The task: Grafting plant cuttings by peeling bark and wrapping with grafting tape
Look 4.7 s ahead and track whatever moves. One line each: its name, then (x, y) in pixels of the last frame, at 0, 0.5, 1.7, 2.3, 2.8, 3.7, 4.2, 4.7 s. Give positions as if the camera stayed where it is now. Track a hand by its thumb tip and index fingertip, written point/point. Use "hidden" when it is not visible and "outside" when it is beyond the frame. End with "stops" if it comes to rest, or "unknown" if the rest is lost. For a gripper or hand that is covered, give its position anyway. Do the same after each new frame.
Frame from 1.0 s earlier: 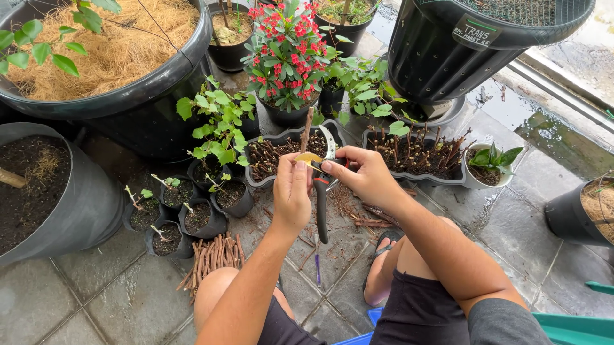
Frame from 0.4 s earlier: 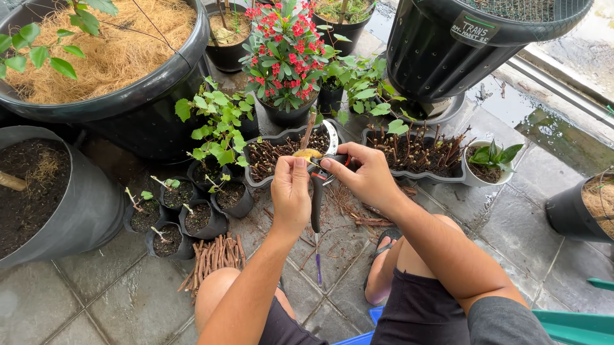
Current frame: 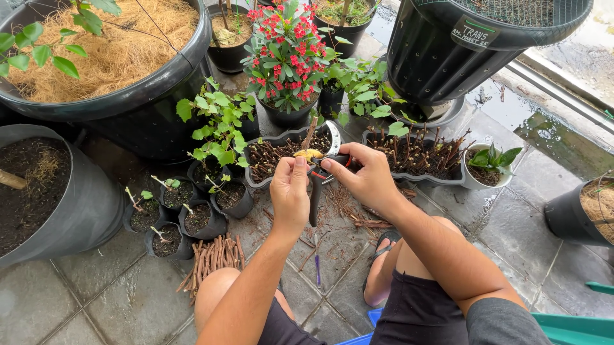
pruning shears with yellow blade: (321, 168) (330, 156) (325, 167) (336, 153) (328, 168) (323, 166) (327, 161) (325, 172)
brown plant cutting: (306, 145) (301, 152) (304, 155) (298, 152) (298, 154) (300, 153) (296, 157) (301, 153)
left hand: (299, 158)/(309, 173) (298, 158)/(311, 173) (307, 158)/(311, 163) (301, 157)/(311, 165) (298, 158)/(305, 151) (307, 156)/(308, 162) (301, 157)/(309, 154) (304, 166)/(305, 146)
right hand: (326, 162)/(333, 157) (340, 149)/(344, 148) (330, 160)/(336, 155) (346, 147)/(350, 146) (333, 159)/(339, 155) (327, 161)/(336, 156) (335, 153)/(341, 152) (328, 162)/(330, 160)

